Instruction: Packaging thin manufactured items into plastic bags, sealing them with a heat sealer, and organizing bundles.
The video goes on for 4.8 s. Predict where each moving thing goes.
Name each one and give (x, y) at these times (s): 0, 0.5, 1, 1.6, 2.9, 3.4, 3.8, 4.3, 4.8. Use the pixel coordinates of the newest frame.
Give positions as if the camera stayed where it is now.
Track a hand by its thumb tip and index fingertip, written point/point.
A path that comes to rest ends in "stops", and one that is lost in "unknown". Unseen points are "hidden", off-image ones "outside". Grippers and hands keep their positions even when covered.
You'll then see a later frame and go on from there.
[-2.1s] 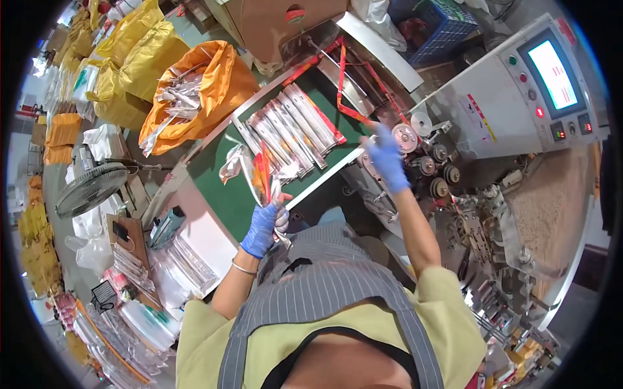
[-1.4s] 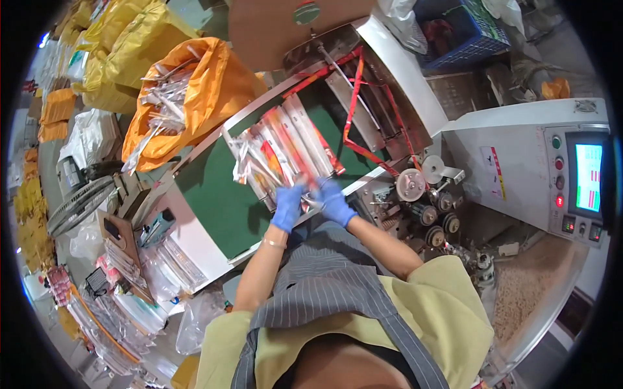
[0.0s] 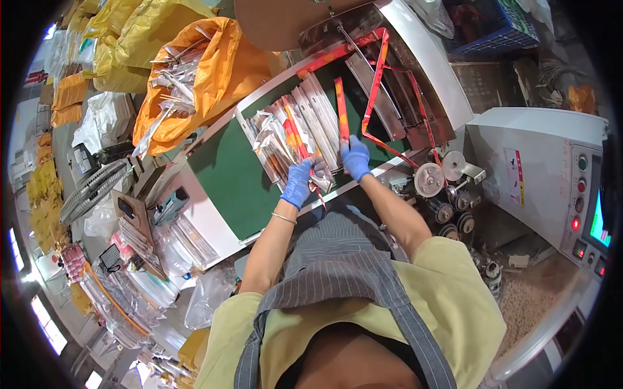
bunch of crumpled white and red wrappers: (285, 141) (293, 131) (305, 66) (262, 125) (268, 139) (279, 138) (242, 167) (188, 184) (157, 242)
red chopstick packet: (342, 112) (314, 117) hidden hidden hidden hidden hidden hidden hidden
long red wrapper strip: (376, 86) (382, 74) (347, 160) (305, 182) (296, 168) (321, 176) (308, 198) (237, 174) (205, 208)
left hand: (319, 153)/(320, 157) (326, 144)/(324, 147) (328, 77)/(338, 92) (269, 128)/(285, 126) (306, 161)/(306, 155) (304, 150)/(317, 153) (274, 199)/(283, 197) (226, 217)/(232, 194) (190, 279)/(198, 250)
right hand: (347, 140)/(350, 141) (373, 97)/(384, 97) (361, 208)/(359, 201) (342, 221)/(337, 211) (424, 108)/(432, 108) (333, 214)/(321, 194) (302, 229)/(301, 214) (263, 251)/(248, 247) (153, 209)/(164, 207)

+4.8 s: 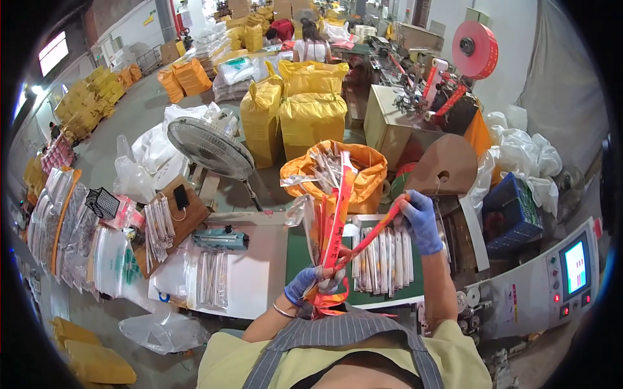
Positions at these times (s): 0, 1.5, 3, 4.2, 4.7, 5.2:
bunch of crumpled white and red wrappers: (326, 229) (346, 251) (457, 299) (458, 310) (464, 312) (442, 298)
bunch of bare wooden chopsticks: hidden (433, 213) (483, 332) (474, 341) (479, 342) (506, 352)
left hand: (333, 270)/(350, 257) (348, 278)/(347, 256) (475, 310)/(476, 317) (438, 323)/(435, 325) (444, 329)/(444, 330) (409, 307)/(423, 297)
right hand: (403, 199)/(399, 205) (455, 183)/(448, 189) (488, 314)/(484, 317) (491, 329)/(485, 330) (492, 324)/(488, 330) (502, 342)/(501, 342)

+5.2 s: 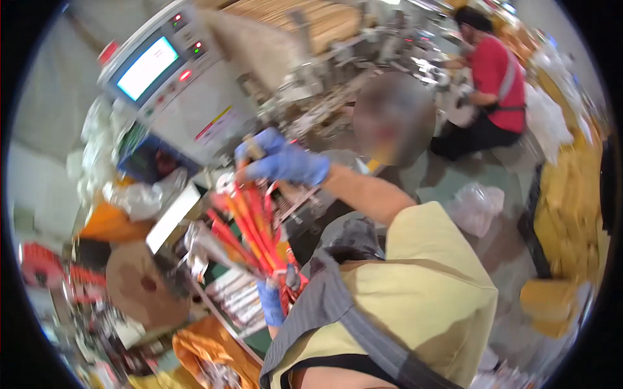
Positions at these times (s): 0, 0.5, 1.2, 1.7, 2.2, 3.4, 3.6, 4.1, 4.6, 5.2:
bunch of crumpled white and red wrappers: (248, 233) (210, 265) (227, 296) (227, 287) (214, 289) (223, 297) (224, 298) (221, 292) (229, 293) (202, 293)
bunch of bare wooden chopsticks: (258, 154) (244, 248) (223, 208) (219, 210) (223, 241) (211, 242) (201, 227) (227, 251) (196, 194) (209, 248)
left hand: (275, 270)/(259, 250) (242, 282)/(246, 266) (267, 299)/(240, 293) (266, 293)/(247, 285) (256, 289)/(243, 285) (264, 302)/(244, 297) (263, 302)/(247, 294) (256, 291)/(245, 286) (268, 296)/(253, 292) (236, 295)/(227, 289)
right hand: (247, 180)/(248, 177) (238, 251)/(237, 248) (175, 174)/(180, 175) (208, 236)/(207, 229) (203, 259)/(204, 255) (189, 264)/(194, 256) (218, 273)/(213, 271) (196, 261)/(199, 257) (168, 159)/(167, 165) (183, 266)/(188, 258)

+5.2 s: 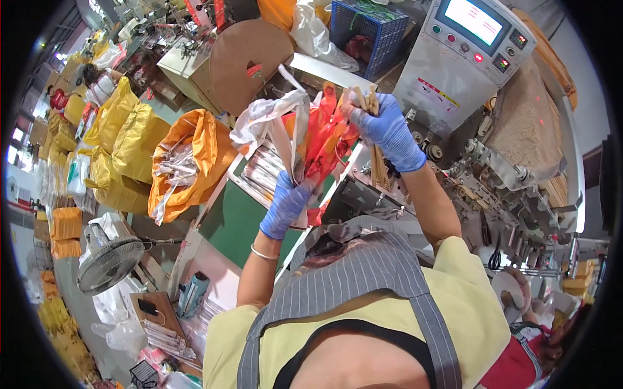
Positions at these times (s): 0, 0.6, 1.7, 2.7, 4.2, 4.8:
bunch of crumpled white and red wrappers: (302, 136) (286, 129) (261, 140) (285, 141) (266, 144) (239, 151)
bunch of bare wooden chopsticks: (375, 136) (373, 140) (357, 174) (365, 131) (332, 160) (403, 124)
left hand: (318, 175)/(319, 162) (303, 160)/(305, 162) (292, 182)/(288, 166) (311, 194)/(310, 175) (291, 199)/(297, 183) (269, 179)/(280, 170)
right hand: (343, 111)/(349, 114) (364, 97)/(365, 105) (324, 138)/(324, 148) (316, 169)/(319, 166) (331, 112)/(329, 119) (440, 63)/(440, 76)

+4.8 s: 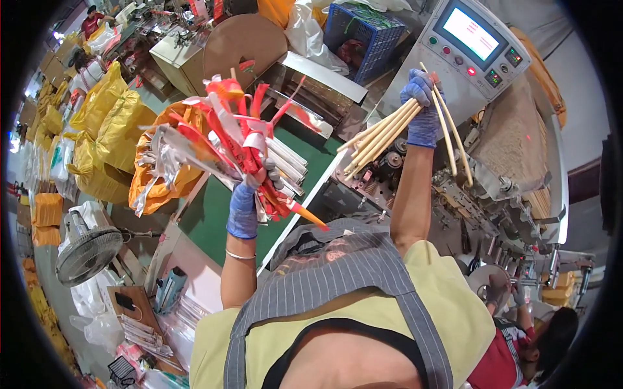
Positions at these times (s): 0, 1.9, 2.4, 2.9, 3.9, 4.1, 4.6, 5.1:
bunch of crumpled white and red wrappers: (229, 141) (133, 174) (164, 151) (172, 151) hidden hidden hidden hidden
orange woven sack: (170, 160) (170, 160) (170, 160) (164, 160) (175, 174) (167, 165) (177, 170) (176, 155)
left hand: (257, 172)/(268, 164) (159, 159)/(152, 157) (171, 178)/(156, 171) (139, 197)/(141, 194) (129, 200)/(131, 195) (119, 186)/(119, 183) (134, 202)/(138, 198) (199, 215)/(179, 206)

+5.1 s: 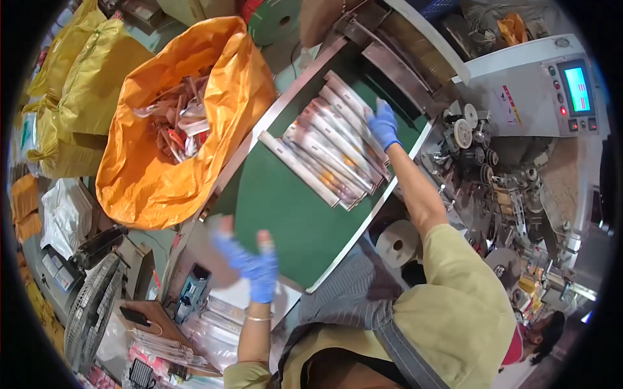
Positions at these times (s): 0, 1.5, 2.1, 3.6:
bunch of white chopstick packets: (331, 144) (306, 158) (318, 174) (237, 311)
left hand: (256, 233)/(218, 224) (308, 180)/(283, 177) (329, 171)/(294, 175) (259, 318)/(252, 317)
right hand: (356, 108)/(367, 98) (362, 107)/(363, 101) (318, 156)/(309, 157) (253, 315)/(251, 312)

